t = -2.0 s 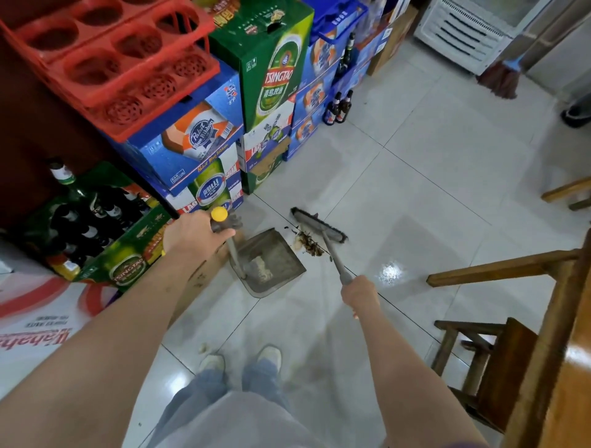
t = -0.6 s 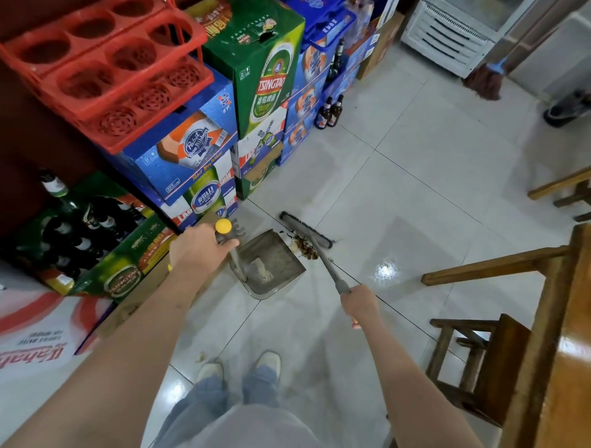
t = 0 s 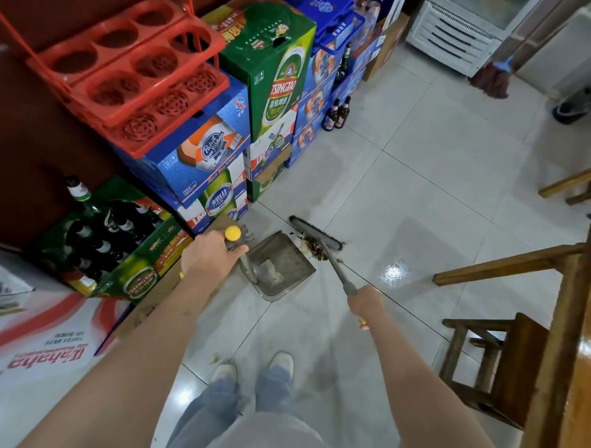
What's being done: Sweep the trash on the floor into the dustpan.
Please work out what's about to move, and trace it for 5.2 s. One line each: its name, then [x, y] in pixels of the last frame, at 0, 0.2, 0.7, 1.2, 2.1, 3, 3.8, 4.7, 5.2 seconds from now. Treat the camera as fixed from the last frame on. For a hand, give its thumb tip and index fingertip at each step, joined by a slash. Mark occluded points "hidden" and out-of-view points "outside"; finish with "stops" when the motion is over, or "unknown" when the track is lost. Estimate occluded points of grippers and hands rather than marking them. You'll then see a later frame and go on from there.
gray long-handled dustpan with yellow cap: [275, 265] [260, 277] [232, 309] [240, 297] [240, 294] [246, 294] [249, 293] [249, 282] [244, 294]
gray broom with dark bristles: [323, 246] [317, 257] [298, 283] [315, 259] [304, 269] [308, 273] [310, 258] [314, 242] [309, 263]
small pile of brown food scraps: [313, 248] [306, 253] [284, 274] [294, 268] [292, 264] [299, 262] stops
left hand: [247, 244]/[225, 250] [233, 253]/[211, 258] [205, 277]/[180, 275] [213, 260]/[187, 267] [212, 258]/[186, 262] [216, 259]/[189, 263] [216, 259]/[191, 261] [214, 257]/[189, 263] [216, 264]/[192, 267]
right hand: [354, 298]/[356, 304] [348, 313]/[349, 317] [328, 343]/[331, 353] [337, 310]/[339, 316] [326, 322]/[329, 324] [326, 345]/[327, 343] [328, 314]/[330, 317] [330, 289]/[334, 291] [330, 335]/[327, 342]

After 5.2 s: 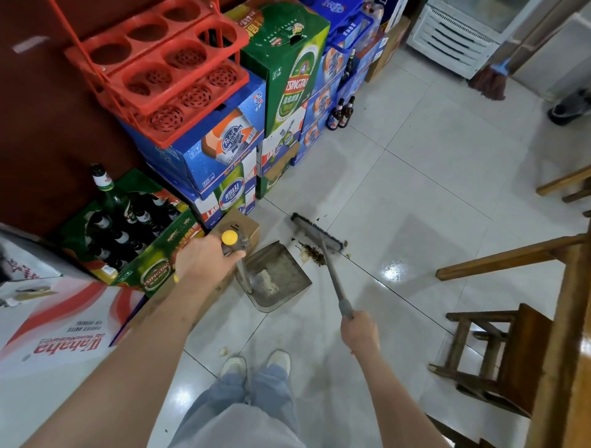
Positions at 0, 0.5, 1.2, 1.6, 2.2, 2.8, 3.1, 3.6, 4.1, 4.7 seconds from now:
gray long-handled dustpan with yellow cap: [271, 276] [271, 274] [270, 274] [272, 266] [269, 270] [271, 263] [271, 259] [269, 266] [269, 269] [267, 274]
gray broom with dark bristles: [326, 251] [328, 242] [332, 248] [340, 232] [330, 255] [345, 238] [344, 236] [328, 258] [334, 233] [326, 256]
left hand: [244, 248]/[221, 251] [241, 247]/[220, 251] [244, 239]/[217, 242] [239, 235]/[217, 242] [237, 235]/[211, 239] [236, 230]/[212, 236] [234, 227]/[211, 234] [238, 232]/[211, 239] [239, 239]/[214, 243] [241, 241]/[215, 243]
right hand: [348, 319]/[345, 326] [347, 291]/[348, 289] [341, 315]/[340, 320] [350, 276]/[353, 280] [350, 320]/[351, 323] [355, 291]/[356, 293] [357, 289]/[358, 289] [352, 335]/[352, 334] [353, 286]/[353, 292] [363, 314]/[363, 320]

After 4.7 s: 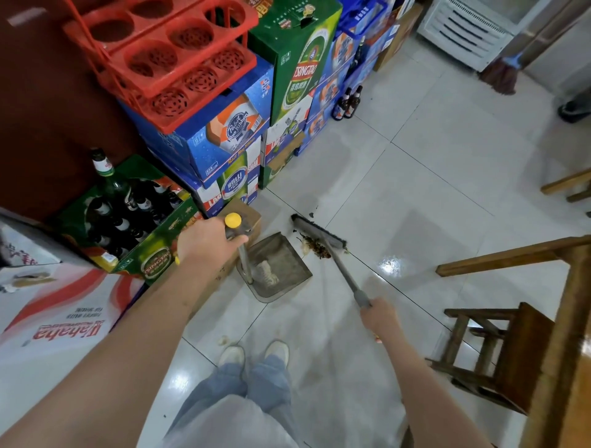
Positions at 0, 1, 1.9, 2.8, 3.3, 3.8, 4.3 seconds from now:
gray broom with dark bristles: [331, 250] [337, 245] [333, 241] [336, 249] [325, 272] [350, 260] [334, 270]
small pile of brown food scraps: [316, 246] [314, 245] [314, 245] [314, 245] [306, 262] stops
left hand: [246, 233]/[219, 234] [246, 230]/[221, 231] [245, 230]/[219, 231] [252, 241]/[226, 242] [254, 247]/[229, 249] [253, 244]/[228, 248] [253, 242]/[230, 243]
right hand: [366, 310]/[365, 316] [362, 315]/[356, 303] [352, 301]/[352, 302] [356, 297]/[358, 307] [362, 342]/[361, 351] [361, 312]/[360, 307] [356, 354]/[354, 353]

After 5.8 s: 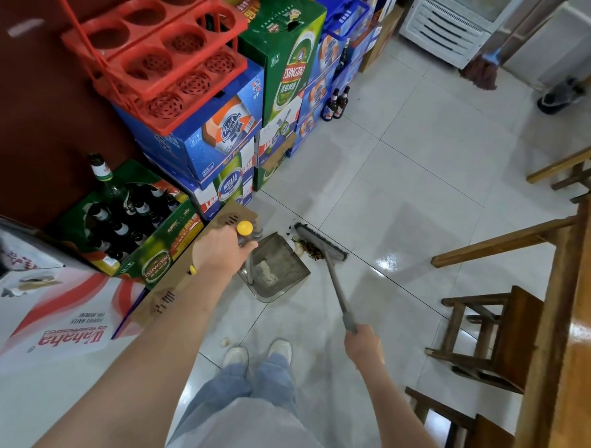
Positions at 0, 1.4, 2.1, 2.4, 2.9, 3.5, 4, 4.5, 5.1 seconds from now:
gray long-handled dustpan with yellow cap: [272, 266] [264, 279] [261, 290] [259, 315] [266, 323] [260, 321] [257, 321] [257, 324] [253, 332]
gray broom with dark bristles: [329, 261] [332, 257] [318, 276] [318, 290] [331, 265] [315, 289] [334, 294] [322, 309] [327, 301]
small pile of brown food scraps: [309, 248] [308, 260] [300, 270] [301, 285] [312, 281] [300, 289] [306, 300] [298, 303] [304, 263]
left hand: [256, 240]/[233, 246] [246, 257]/[222, 262] [240, 264]/[215, 269] [231, 288]/[204, 299] [233, 296]/[207, 308] [232, 295]/[206, 304] [233, 294]/[205, 301] [233, 294]/[207, 305] [232, 302]/[203, 311]
right hand: [354, 335]/[352, 336] [363, 329]/[362, 331] [354, 339]/[355, 338] [352, 349]/[353, 349] [358, 319]/[359, 318] [350, 353]/[351, 349] [362, 361]/[363, 360] [348, 377]/[349, 383] [355, 386]/[355, 391]

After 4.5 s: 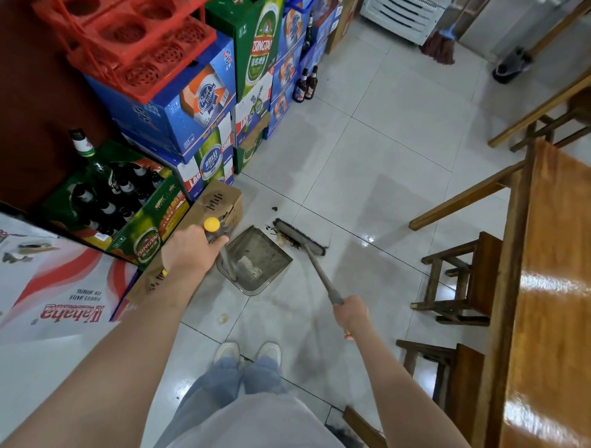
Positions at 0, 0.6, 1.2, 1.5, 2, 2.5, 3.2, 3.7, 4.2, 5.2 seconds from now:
gray long-handled dustpan with yellow cap: [252, 260] [250, 267] [290, 282] [312, 291] [355, 271] [383, 246] [408, 222] [428, 201] [417, 203] [402, 216]
gray broom with dark bristles: [310, 254] [314, 246] [339, 235] [347, 235] [366, 216] [370, 203] [372, 182] [373, 177] [340, 187] [311, 223]
left hand: [228, 235]/[205, 245] [227, 242]/[202, 253] [255, 260]/[236, 278] [274, 261]/[257, 279] [316, 260]/[300, 276] [347, 248]/[342, 266] [394, 246]/[398, 265] [437, 237]/[456, 249] [443, 237]/[463, 246] [432, 244]/[453, 243]
right hand: [339, 307]/[340, 314] [346, 314]/[347, 319] [398, 273]/[399, 279] [409, 258]/[416, 264] [426, 215]/[428, 217] [419, 181]/[418, 182] [399, 148]/[398, 148] [383, 137]/[382, 136] [347, 155]/[339, 152] [312, 185]/[302, 184]

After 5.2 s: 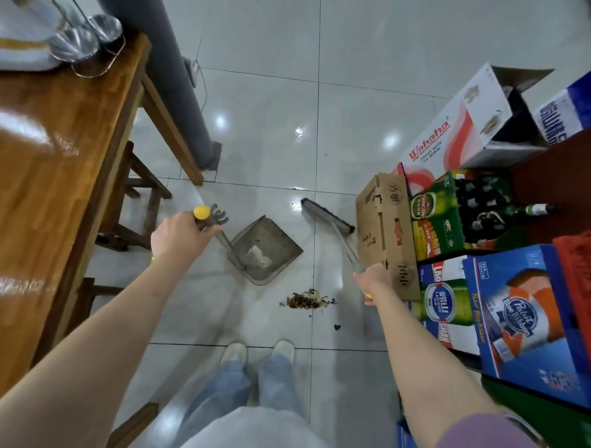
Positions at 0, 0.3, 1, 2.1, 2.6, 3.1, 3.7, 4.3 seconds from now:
gray long-handled dustpan with yellow cap: [261, 249] [249, 267] [221, 343] [187, 409] [161, 434] [143, 444] [166, 427] [178, 423]
gray broom with dark bristles: [337, 231] [331, 254] [319, 334] [311, 384] [301, 397] [296, 398] [301, 389] [270, 405]
small pile of brown food scraps: [307, 300] [307, 300] [307, 300] [307, 300] [307, 300] [307, 300] [307, 300] [250, 376]
left hand: [222, 224]/[196, 233] [211, 240]/[185, 248] [181, 308]/[152, 318] [143, 370]/[108, 375] [131, 387]/[101, 387] [112, 395]/[76, 407] [139, 382]/[113, 383] [162, 375]/[139, 373]
right hand: [358, 271]/[365, 276] [354, 300]/[365, 302] [353, 405]/[368, 398] outside outside outside outside outside

